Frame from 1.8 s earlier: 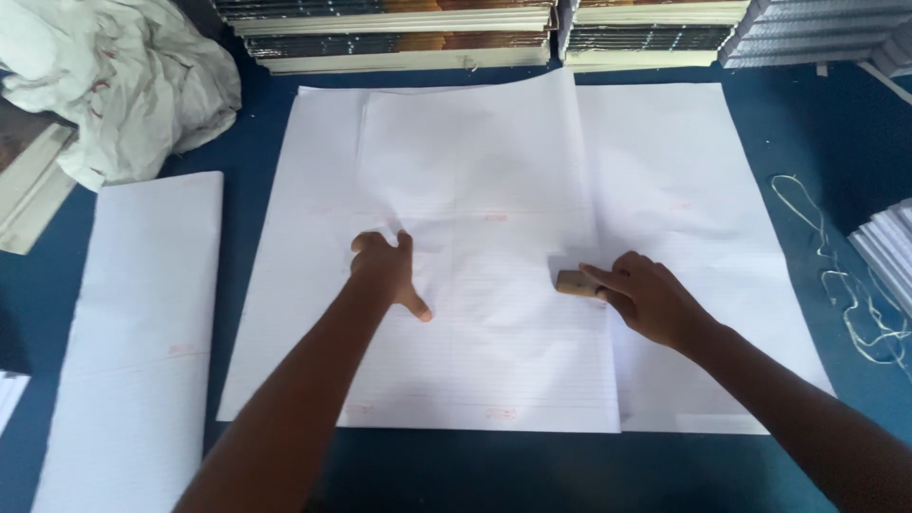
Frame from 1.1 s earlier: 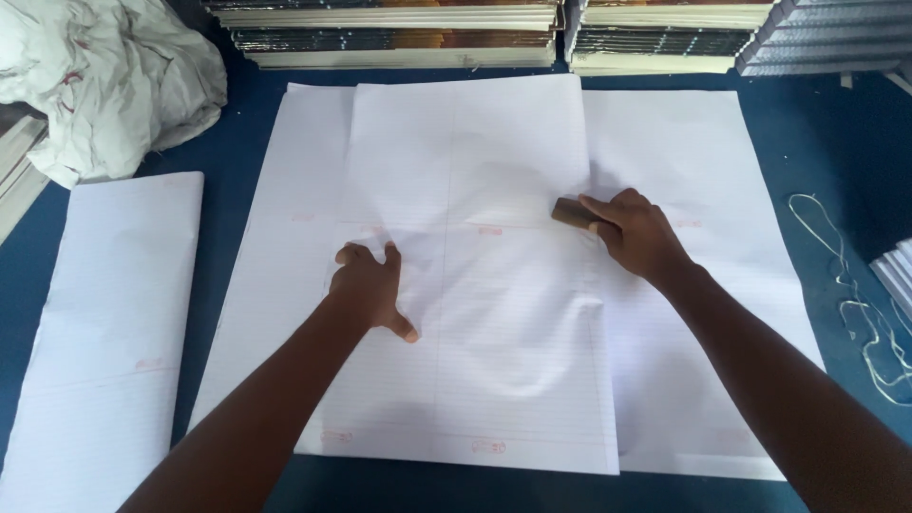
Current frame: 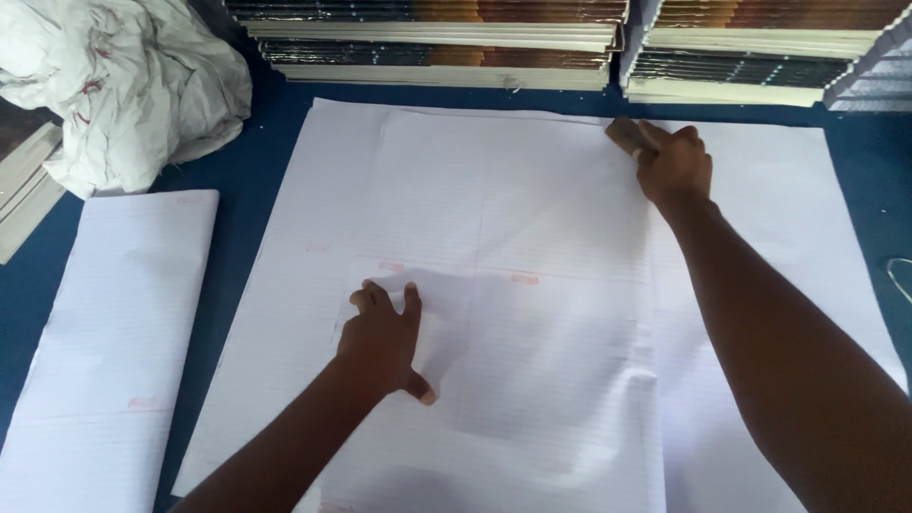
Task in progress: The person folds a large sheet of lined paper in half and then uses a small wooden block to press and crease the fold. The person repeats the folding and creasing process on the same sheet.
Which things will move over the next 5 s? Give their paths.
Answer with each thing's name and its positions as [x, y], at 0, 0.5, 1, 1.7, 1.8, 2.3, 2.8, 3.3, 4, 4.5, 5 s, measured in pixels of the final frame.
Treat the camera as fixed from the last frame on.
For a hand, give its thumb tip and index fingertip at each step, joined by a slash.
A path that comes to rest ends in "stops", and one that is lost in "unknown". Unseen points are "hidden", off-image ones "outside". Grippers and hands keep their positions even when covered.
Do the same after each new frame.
large folded sheet of lined paper: [499, 306] [499, 305] [496, 313] [499, 321] [499, 319] [501, 327] [500, 328] [497, 329] [502, 321] [493, 307] [503, 320]
flat wooden creasing block: [633, 140] [629, 127] [622, 197] [633, 313] [632, 332] [632, 436] [634, 484] outside [757, 433] [758, 450] [759, 471]
left hand: [432, 407]/[404, 284] [433, 407]/[405, 283] [427, 410]/[403, 287] [430, 405]/[408, 287] [432, 405]/[410, 287] [435, 400]/[410, 287] [437, 400]/[411, 287] [435, 397]/[410, 283] [431, 405]/[408, 288] [347, 305]/[333, 314] [364, 315]/[349, 317]
right hand: [640, 153]/[643, 124] [640, 142]/[643, 112] [634, 208]/[626, 177] [643, 313]/[629, 278] [644, 330]/[628, 295] [652, 428]/[622, 395] [661, 479]/[624, 441] outside [759, 444]/[759, 403] [676, 334]/[663, 327] [647, 317]/[651, 325]

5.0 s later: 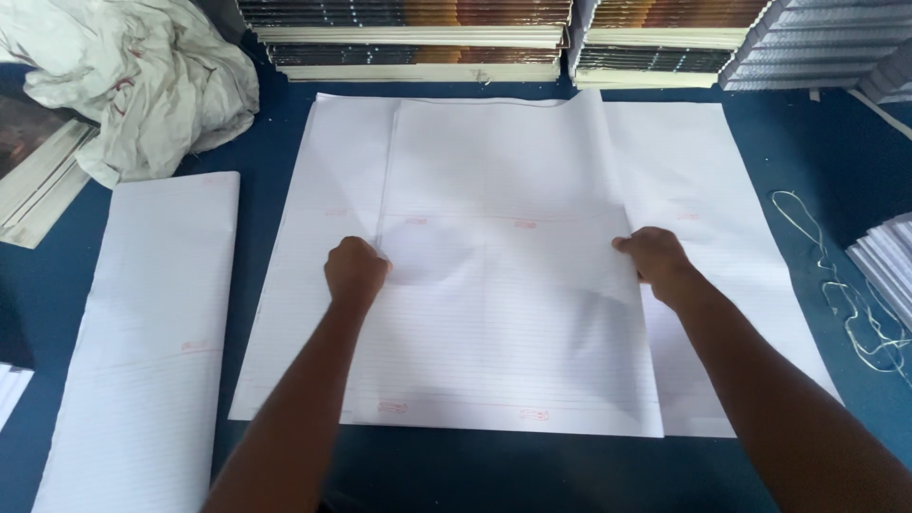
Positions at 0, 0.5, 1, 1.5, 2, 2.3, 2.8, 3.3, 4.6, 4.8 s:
large folded sheet of lined paper: [502, 256] [531, 254] [496, 255] [501, 252] [490, 252] [486, 253] [476, 252] stops
left hand: [386, 265]/[373, 267] [416, 256]/[412, 263] [414, 262]/[413, 268] [413, 263]/[411, 267] [413, 264]/[410, 268] [410, 268]/[407, 271] [409, 251]/[411, 259] [428, 250]/[420, 265] [417, 249]/[413, 263] [416, 247]/[413, 261]
right hand: [614, 240]/[619, 250] [624, 208]/[634, 211] [508, 224]/[523, 221] [527, 244]/[571, 193] [517, 234]/[536, 194] [519, 236]/[527, 202] [488, 246]/[508, 203] [484, 247]/[504, 204] [500, 238]/[522, 201] [501, 238]/[524, 203]

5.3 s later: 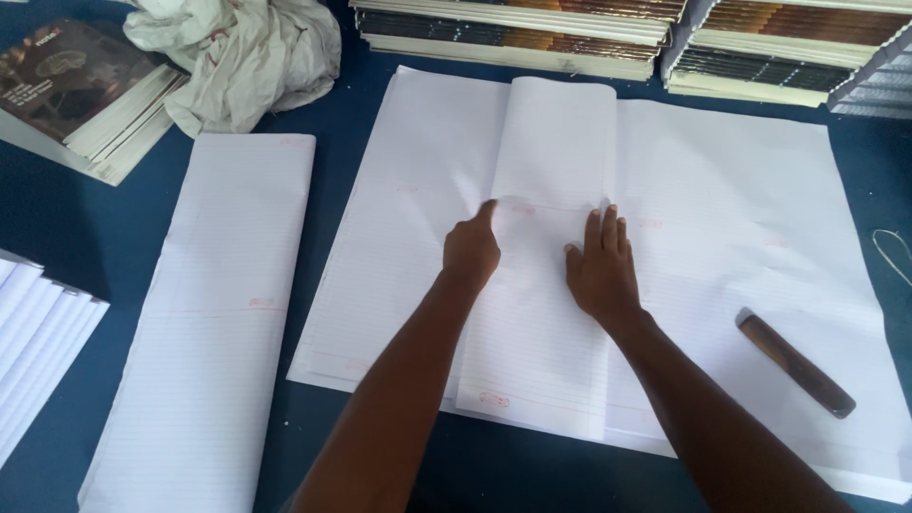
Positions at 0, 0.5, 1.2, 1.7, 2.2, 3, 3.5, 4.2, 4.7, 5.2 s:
large folded sheet of lined paper: [547, 249] [542, 247] [545, 246] [544, 247] [543, 246] [546, 240] [545, 236] [553, 236] [550, 232] [554, 227]
flat wooden creasing block: [797, 363] [797, 363] [797, 363] [797, 363] [796, 368] [606, 253] [607, 248] [624, 152] [624, 108] [623, 68]
left hand: [481, 239]/[488, 210] [489, 284]/[501, 210] [490, 287]/[502, 207] [490, 285]/[498, 224] [518, 268]/[508, 216] [549, 260]/[539, 210] [545, 255]/[532, 202] [549, 255]/[531, 199] [552, 252]/[532, 196] [551, 245]/[527, 191]
right hand: [569, 248]/[599, 212] [567, 247]/[597, 211] [570, 242]/[599, 207] [731, 298]/[730, 272] [801, 392]/[799, 365] [611, 278]/[599, 248] [611, 279]/[598, 248] [615, 191]/[611, 161] [618, 145]/[618, 117] [624, 104]/[627, 79]

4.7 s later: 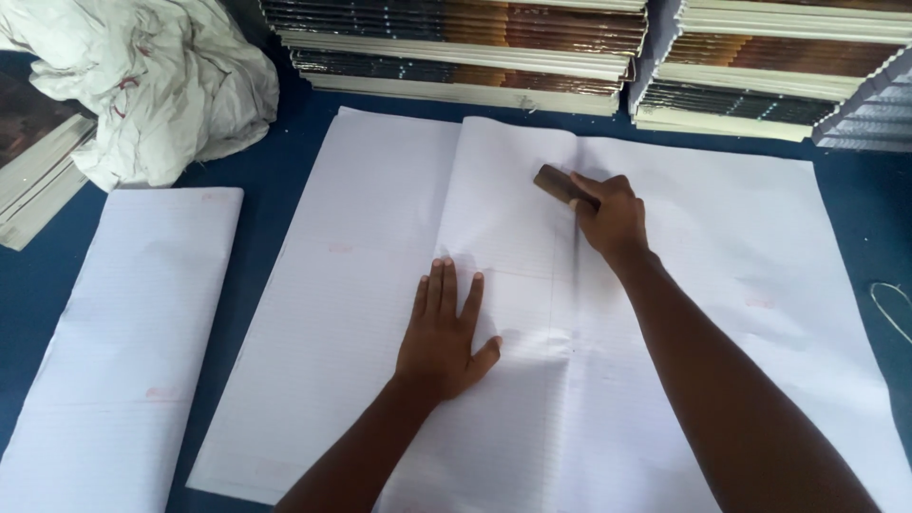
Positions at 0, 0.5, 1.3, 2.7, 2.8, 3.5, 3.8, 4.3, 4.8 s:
large folded sheet of lined paper: [499, 306] [505, 298] [500, 311] [493, 321] [491, 319] [496, 321] [497, 325] [515, 347] [514, 345]
flat wooden creasing block: [563, 187] [568, 135] [553, 222] [545, 356] [545, 353] [545, 389] [543, 441] outside [549, 471]
left hand: [497, 337]/[473, 272] [495, 330]/[467, 267] [492, 332]/[461, 271] [433, 382]/[406, 383] [430, 385]/[407, 382] [429, 380]/[409, 377] [432, 381]/[413, 380] [437, 387]/[413, 381] [432, 386]/[411, 387]
right hand: [575, 203]/[573, 173] [582, 154]/[585, 127] [573, 233]/[564, 204] [566, 345]/[555, 312] [567, 346]/[557, 313] [567, 371]/[554, 337] [570, 416]/[553, 380] [564, 481]/[547, 441] [566, 451]/[568, 409]

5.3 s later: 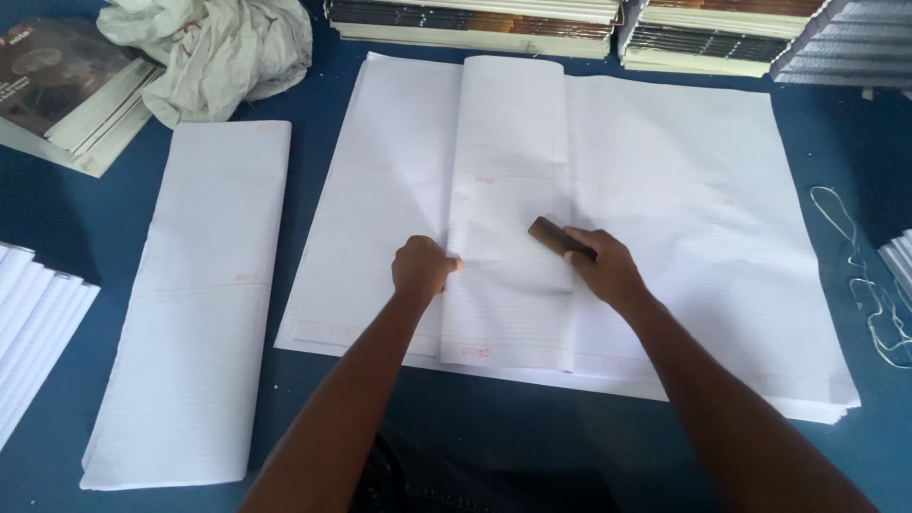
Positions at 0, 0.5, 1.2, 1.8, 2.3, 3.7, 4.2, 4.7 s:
flat wooden creasing block: [557, 239] [557, 280] [560, 345] [560, 363] [558, 362] [443, 345] [442, 267] [451, 204]
left hand: [461, 264]/[442, 271] [464, 267]/[444, 268] [467, 271]/[448, 276] [465, 272]/[446, 274] [462, 273]/[446, 271] [498, 438]/[509, 377] [503, 381]/[491, 332] [503, 332]/[503, 328]
right hand: [567, 256]/[566, 229] [575, 294]/[561, 265] [581, 356]/[564, 330] [583, 376]/[561, 346] [579, 374]/[558, 347] [458, 351]/[437, 331] [457, 277]/[442, 254] [463, 215]/[453, 190]

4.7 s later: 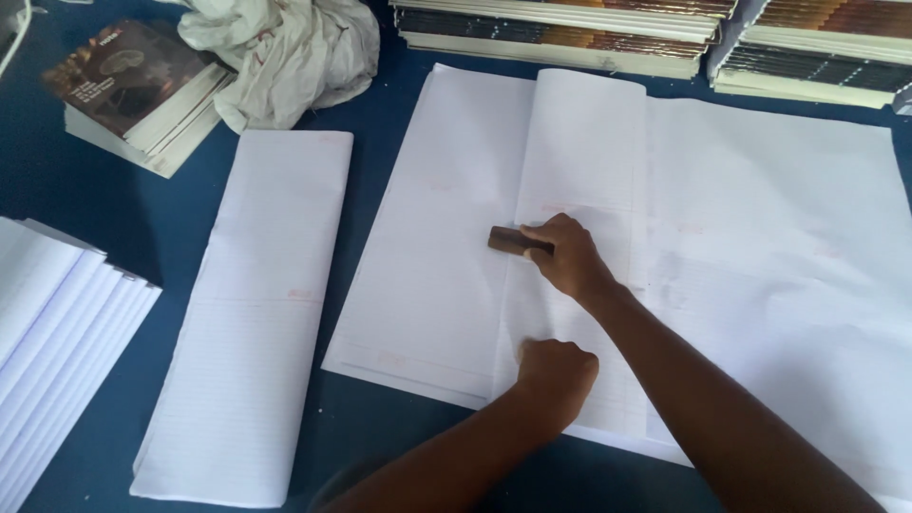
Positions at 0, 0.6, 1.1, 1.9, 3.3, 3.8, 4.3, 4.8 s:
large folded sheet of lined paper: [577, 242] [573, 234] [576, 218] [574, 218] [577, 226] [584, 222] [575, 230] [575, 236]
flat wooden creasing block: [517, 242] [523, 172] [528, 98] [541, 74] [632, 110] [642, 74] [633, 131] [621, 256]
left hand: [570, 394]/[568, 388] [548, 380]/[529, 266] [539, 356]/[532, 267] [538, 311]/[528, 267] [554, 377]/[532, 262] [544, 310]/[537, 271] [555, 379]/[533, 267] [547, 379]/[533, 269]
right hand: [529, 255]/[521, 228] [533, 183]/[527, 159] [535, 110]/[533, 87] [545, 85]/[550, 63] [639, 124]/[643, 99] [650, 82]/[656, 65] [644, 144]/[643, 121] [640, 269]/[627, 245]

